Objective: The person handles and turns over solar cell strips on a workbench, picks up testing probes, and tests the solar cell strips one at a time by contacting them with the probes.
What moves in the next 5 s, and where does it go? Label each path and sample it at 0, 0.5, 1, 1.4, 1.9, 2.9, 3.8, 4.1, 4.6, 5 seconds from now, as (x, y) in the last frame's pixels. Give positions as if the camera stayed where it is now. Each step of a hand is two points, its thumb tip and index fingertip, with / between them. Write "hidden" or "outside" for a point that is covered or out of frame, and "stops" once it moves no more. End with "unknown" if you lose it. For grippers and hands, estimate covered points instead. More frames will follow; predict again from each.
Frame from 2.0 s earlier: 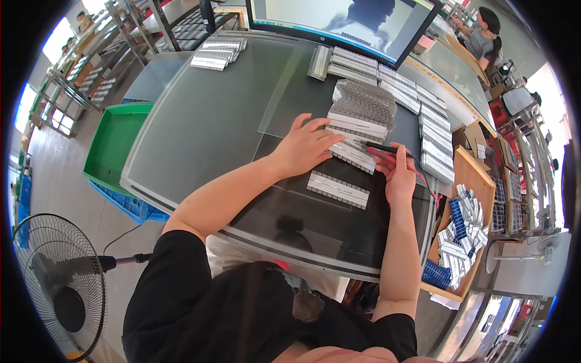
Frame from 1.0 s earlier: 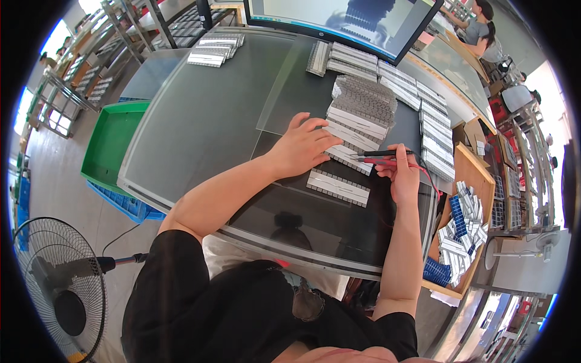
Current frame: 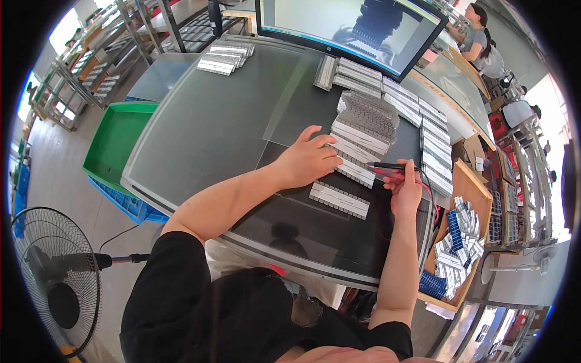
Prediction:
silver solar cell strip: (351, 171) (348, 190) (333, 208) stops
silver solar cell strip: (355, 152) (355, 152) (355, 162) (349, 163) (347, 164) (350, 166) (338, 200) stops
curved silver solar cell strip: hidden hidden hidden hidden hidden (361, 142) (357, 158) (353, 164) (345, 152) (334, 130)
left hand: (330, 170)/(338, 162) (325, 186)/(333, 183) (335, 180)/(346, 158) (331, 187)/(339, 165) (331, 188)/(337, 169) (336, 173)/(352, 152) (340, 158)/(356, 143) (335, 172)/(350, 152) (333, 159)/(344, 133) (325, 139)/(327, 111)
right hand: (412, 162)/(398, 163) (416, 160)/(403, 158) (409, 160)/(396, 160) (403, 160)/(390, 160) (400, 161)/(388, 161) (414, 160)/(401, 158) (416, 160)/(403, 158) (408, 160)/(395, 160) (422, 163)/(408, 160) (403, 160)/(390, 159)

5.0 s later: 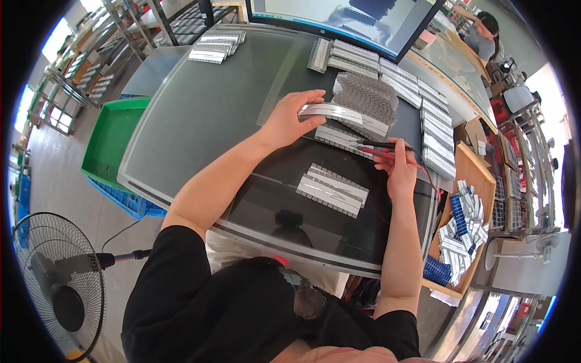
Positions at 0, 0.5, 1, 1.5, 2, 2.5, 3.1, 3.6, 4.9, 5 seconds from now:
red and black test probes: (380, 148) (381, 149) (381, 149) (386, 150) (331, 124) (327, 125) (329, 127) (408, 166) (400, 159) (400, 159)
curved silver solar cell strip: (330, 112) (331, 111) (332, 117) (295, 126) (295, 128) (294, 127) (294, 127) (306, 118) (345, 148) (344, 151)
silver solar cell strip: (344, 141) (344, 141) (344, 141) (344, 141) (344, 141) (344, 141) (344, 141) (344, 141) (346, 155) (346, 158)
left hand: (321, 121)/(322, 92) (321, 122)/(321, 92) (322, 127)/(323, 97) (280, 133)/(285, 105) (283, 136)/(291, 111) (283, 136)/(290, 112) (282, 137)/(290, 112) (293, 128)/(296, 101) (331, 154)/(353, 132) (332, 158)/(353, 135)

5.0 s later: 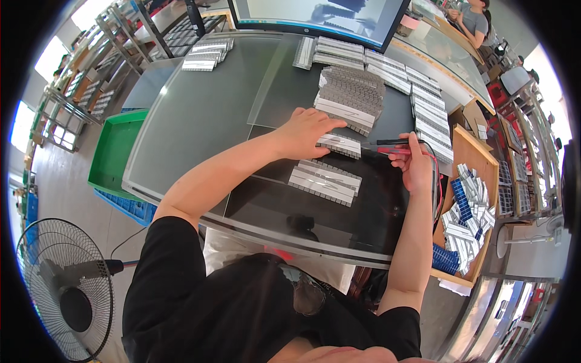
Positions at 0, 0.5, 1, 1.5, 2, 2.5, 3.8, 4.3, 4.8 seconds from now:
red and black test probes: (392, 145) (390, 147) (388, 146) (383, 139) (384, 136) (396, 139) stops
curved silver solar cell strip: (336, 142) (334, 183) (336, 181) (326, 178) stops
silver solar cell strip: (347, 112) (347, 112) (347, 112) (352, 114) (352, 112) (350, 120) (344, 118) (337, 123) (340, 139)
left hand: (323, 150)/(342, 126) (323, 195)/(345, 167) (327, 185)/(351, 162) (333, 117)/(349, 102) (330, 114)/(348, 100) (323, 115)/(345, 107) (318, 125)/(326, 104) (315, 137)/(321, 111) (315, 145)/(325, 122)

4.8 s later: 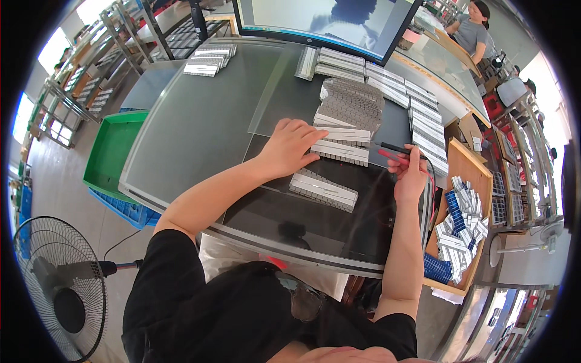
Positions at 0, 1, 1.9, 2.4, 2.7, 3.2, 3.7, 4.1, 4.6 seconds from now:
red and black test probes: (395, 152) (376, 156) (386, 156) (384, 155) (380, 155) (376, 156) (383, 153) stops
silver solar cell strip: (339, 151) hidden (327, 194) (327, 194) (327, 194) (327, 194) (327, 194) hidden hidden
silver solar cell strip: (344, 134) (344, 134) (344, 134) (342, 143) (343, 153) (341, 153) (338, 164) (325, 192) (325, 192)
silver solar cell strip: hidden hidden hidden hidden hidden (343, 128) (343, 128) (343, 128) (342, 146)
right hand: (416, 149)/(405, 147) (395, 147)/(384, 147) (406, 148)/(394, 148) (405, 147)/(394, 147) (400, 147)/(388, 147) (395, 146)/(385, 147) (402, 145)/(390, 145) stops

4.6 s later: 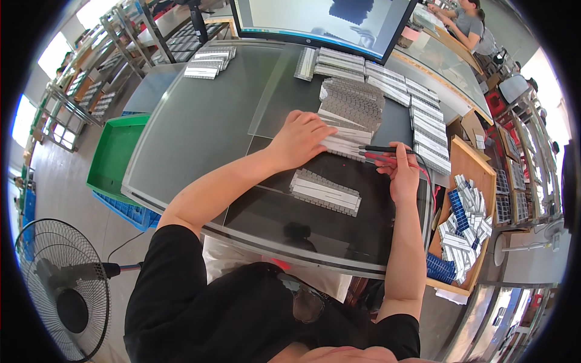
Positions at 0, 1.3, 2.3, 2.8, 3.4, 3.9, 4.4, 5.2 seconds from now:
silver solar cell strip: (341, 146) (341, 151) (327, 193) (327, 193) (327, 193) (327, 193) (327, 193) hidden
silver solar cell strip: (347, 134) (347, 134) (345, 147) (339, 148) (341, 148) (341, 149) (346, 155) (336, 198)
left hand: (322, 148)/(335, 130) (320, 154)/(334, 148) (324, 150)/(334, 130) (322, 155)/(332, 132) (323, 144)/(332, 125) (325, 156)/(331, 144) (316, 161)/(332, 154) (322, 207)/(343, 186)
right hand: (402, 145)/(390, 144) (401, 144)/(390, 143) (405, 144)/(393, 143) (409, 144)/(397, 143) (393, 144)/(382, 143) (389, 144)/(379, 144) (400, 144)/(390, 143) (399, 142)/(387, 141)

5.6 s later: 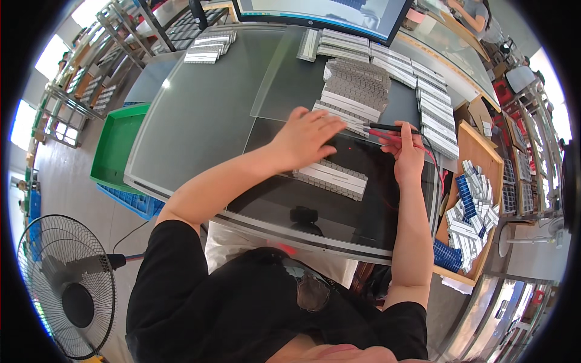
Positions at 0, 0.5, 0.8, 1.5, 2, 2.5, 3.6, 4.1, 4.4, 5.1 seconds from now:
silver solar cell strip: (345, 121) (346, 128) (348, 131) (344, 168) (335, 178) (335, 178) (335, 178) (335, 178) (335, 178) hidden
silver solar cell strip: hidden (349, 115) (349, 115) (349, 115) (353, 123) (351, 128) (351, 129) (351, 128) (352, 130) (349, 177)
left hand: (331, 154)/(344, 128) (332, 150)/(337, 132) (329, 141)/(339, 122) (322, 172)/(340, 164) (338, 135)/(346, 116) (335, 133)/(347, 112) (330, 141)/(336, 128) (331, 143)/(336, 130) (334, 137)/(343, 118) (322, 186)/(340, 176)
right hand: (407, 125)/(395, 124) (398, 123)/(387, 124) (396, 126)/(387, 127) (406, 125)/(396, 125) (412, 125)/(400, 125) (420, 126)/(408, 125) (399, 125)/(388, 125) (396, 126)/(387, 125) (402, 124)/(391, 123) (412, 123)/(401, 121)

